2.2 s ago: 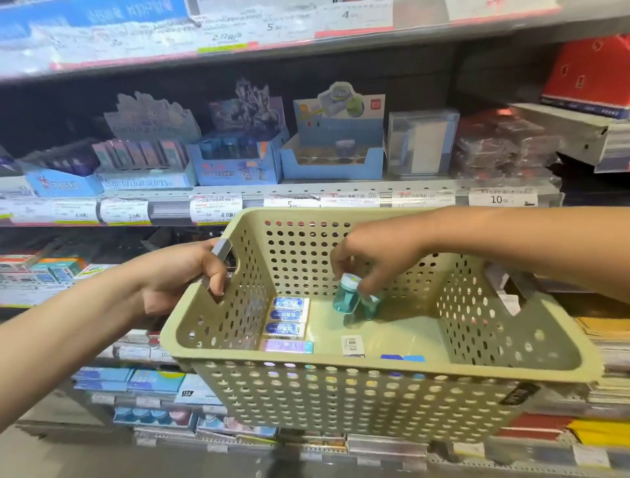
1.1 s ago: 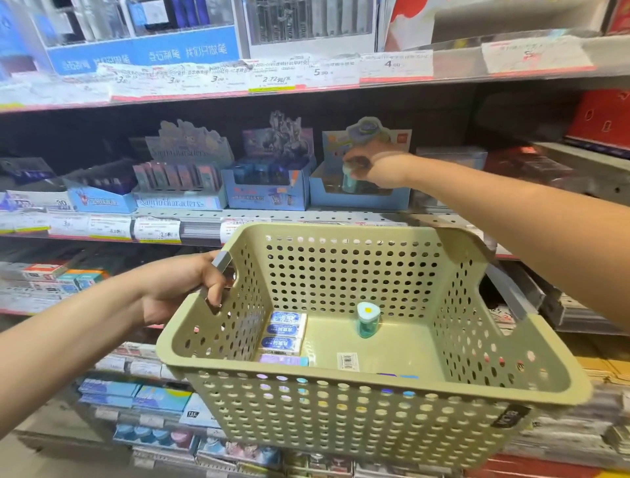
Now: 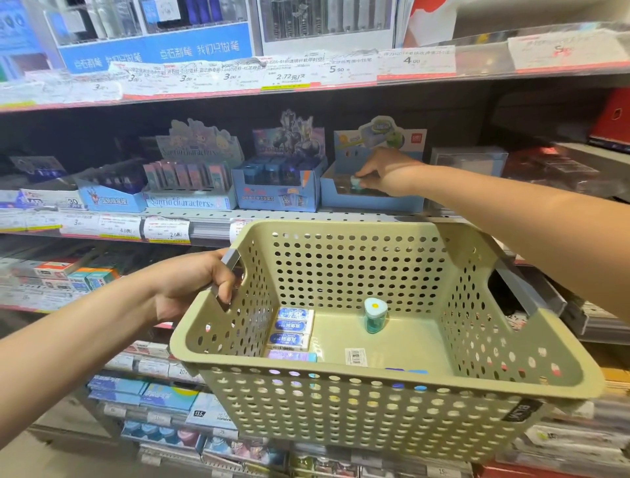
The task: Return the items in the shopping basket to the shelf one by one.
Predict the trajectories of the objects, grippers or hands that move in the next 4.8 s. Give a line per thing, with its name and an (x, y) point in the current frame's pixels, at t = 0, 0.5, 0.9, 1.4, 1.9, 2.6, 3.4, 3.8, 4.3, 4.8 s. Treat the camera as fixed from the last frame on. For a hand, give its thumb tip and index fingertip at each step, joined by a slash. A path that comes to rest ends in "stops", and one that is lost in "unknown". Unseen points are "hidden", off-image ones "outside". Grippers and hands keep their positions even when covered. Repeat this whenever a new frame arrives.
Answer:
green perforated shopping basket: (379, 343) (383, 342) (391, 344) (388, 344) (387, 343) (393, 336) (390, 337) (388, 339) (372, 340) (342, 358)
teal pencil sharpener: (375, 315) (375, 315) (386, 316) (387, 321) (378, 319) (364, 236) (388, 177) (384, 176) (381, 183) hidden
left hand: (219, 304)/(260, 277) (223, 304)/(261, 277) (227, 304)/(269, 278) (222, 306)/(267, 278) (226, 303)/(270, 276) (229, 300)/(271, 274) (228, 299)/(269, 273) (227, 298)/(270, 272) (211, 298)/(254, 272) (183, 304)/(229, 278)
right hand: (360, 179)/(359, 179) (351, 216)/(354, 221) (384, 312)/(365, 306) (381, 306)/(380, 303) (377, 303)/(369, 303) (360, 220)/(336, 224) (383, 167)/(383, 158) (382, 169)/(380, 160) (382, 180)/(378, 172) (336, 224)/(349, 232)

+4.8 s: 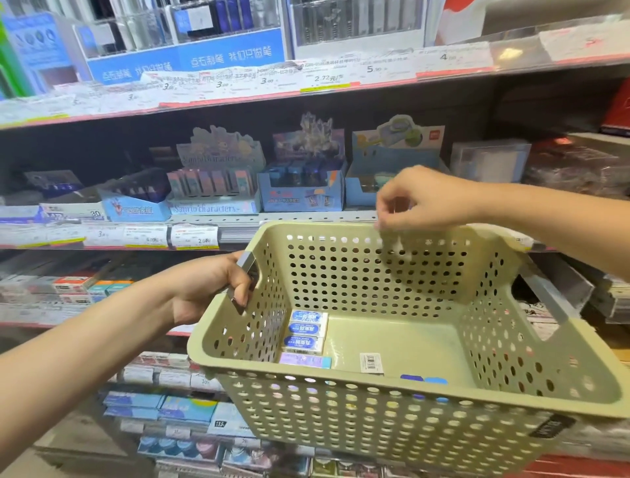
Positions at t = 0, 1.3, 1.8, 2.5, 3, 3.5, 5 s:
green perforated shopping basket: (399, 350) (373, 339) (280, 338) (267, 344) (267, 323) (263, 311) (271, 316)
small dark blue sharpener: (411, 378) hidden hidden (289, 324) (294, 167) (293, 174) (283, 172)
left hand: (237, 305)/(275, 278) (226, 307)/(257, 277) (144, 295)/(190, 274) (128, 298)/(176, 277) (133, 290)/(181, 268) (136, 288)/(186, 263) (141, 286)/(188, 266)
right hand: (375, 220)/(388, 227) (399, 373)/(380, 369) unknown

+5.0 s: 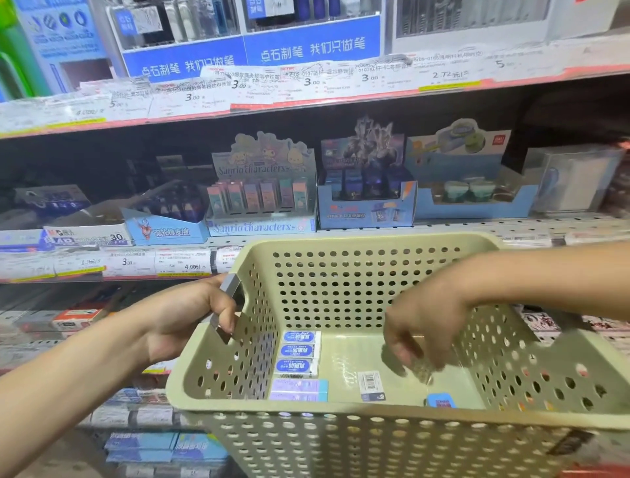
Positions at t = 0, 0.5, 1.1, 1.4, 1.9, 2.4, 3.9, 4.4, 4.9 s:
green perforated shopping basket: (389, 365) (393, 366) (402, 368) (409, 370) (412, 371) (405, 360) stops
small light blue sharpener: (440, 401) (420, 373) (402, 350) (387, 298) (380, 176) (376, 182) stops
left hand: (220, 336)/(266, 305) (227, 336)/(272, 303) (224, 349)/(278, 306) (225, 347)/(278, 307) (227, 354)/(282, 310) (223, 346)/(278, 300) stops

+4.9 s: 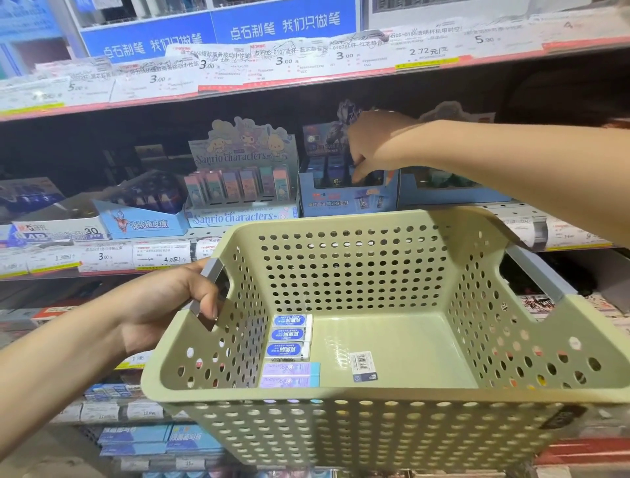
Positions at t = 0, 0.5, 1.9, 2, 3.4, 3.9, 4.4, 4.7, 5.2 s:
green perforated shopping basket: (382, 345) (383, 344) (384, 362) (383, 364) (168, 427) (198, 411) (217, 379) (217, 374) (218, 363)
long purple eraser with blue tip: (291, 369) (291, 369) (291, 369) (291, 393) (139, 436) (156, 401) (153, 222) (177, 175) (186, 181)
left hand: (194, 338)/(260, 288) (191, 343)/(257, 292) (203, 349)/(257, 297) (199, 354)/(254, 301) (16, 384)/(65, 345) (13, 379)/(91, 332) (33, 355)/(114, 305) (37, 354)/(124, 300) (46, 347)/(122, 300)
right hand: (357, 168)/(356, 160) (359, 161)/(350, 158) (315, 370)/(286, 371) (320, 370)/(302, 376) (213, 423)/(221, 404) (226, 375)/(222, 363) (192, 196)/(186, 186) (203, 155)/(198, 144) (202, 162)/(202, 150)

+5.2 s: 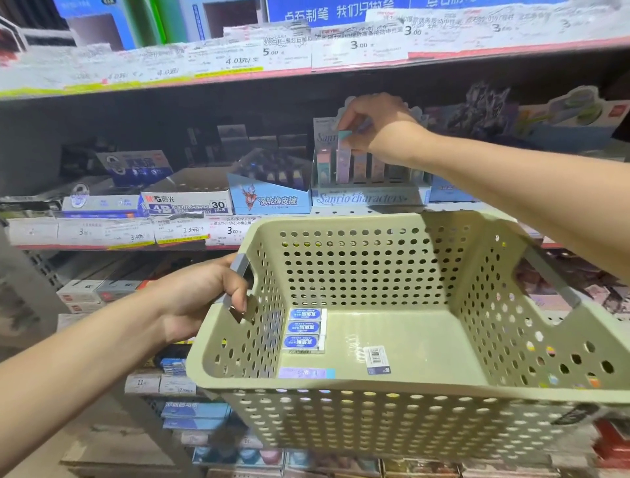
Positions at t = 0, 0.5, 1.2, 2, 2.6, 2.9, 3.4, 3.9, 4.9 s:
green perforated shopping basket: (401, 340) (402, 340) (407, 341) (410, 348) (413, 342) (412, 344) (411, 342) (409, 337) (408, 330)
long purple eraser with blue tip: (306, 374) (306, 374) (306, 374) (306, 374) (313, 382) (309, 372) (303, 354) (346, 216) (360, 157)
left hand: (236, 314)/(282, 273) (242, 314)/(288, 277) (249, 314)/(289, 274) (254, 320)/(292, 289) (253, 319)/(293, 282) (255, 321)/(295, 283) (254, 318)/(293, 281) (249, 305)/(291, 272) (251, 304)/(295, 275)
right hand: (343, 139)/(340, 128) (341, 154)/(337, 146) (344, 159)/(332, 147) (325, 382)/(324, 361) (334, 365)/(328, 363) unknown

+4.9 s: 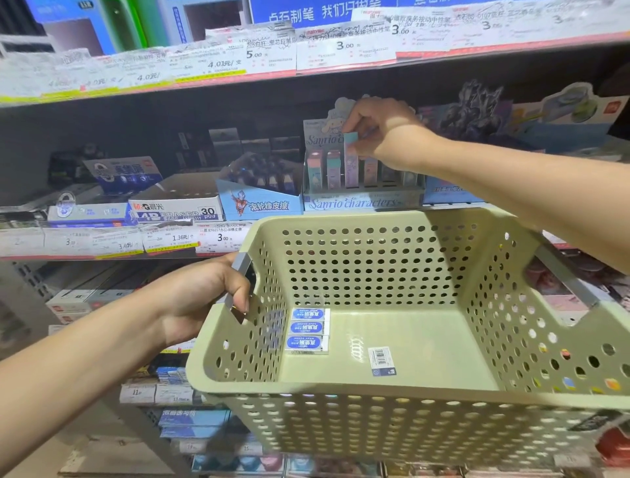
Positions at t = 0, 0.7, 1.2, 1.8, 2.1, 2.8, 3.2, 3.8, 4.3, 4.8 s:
long purple eraser with blue tip: (351, 160) (351, 169) stops
long purple eraser with blue tip: hidden hidden hidden hidden (308, 391) (305, 392) (302, 388) (333, 255) (369, 156) (372, 159)
left hand: (238, 316)/(284, 285) (237, 315)/(281, 283) (236, 317)/(284, 280) (239, 318)/(279, 281) (246, 321)/(281, 284) (248, 319)/(285, 281) (254, 320)/(286, 283) (240, 317)/(280, 282) stops
right hand: (346, 148)/(342, 131) (350, 156)/(345, 147) (346, 156)/(347, 159) (316, 233)/(328, 245) (323, 366)/(315, 363) (333, 372)/(323, 375) (324, 374)/(324, 372) (336, 248)/(325, 243) (373, 141)/(369, 132) (369, 147)/(360, 130)

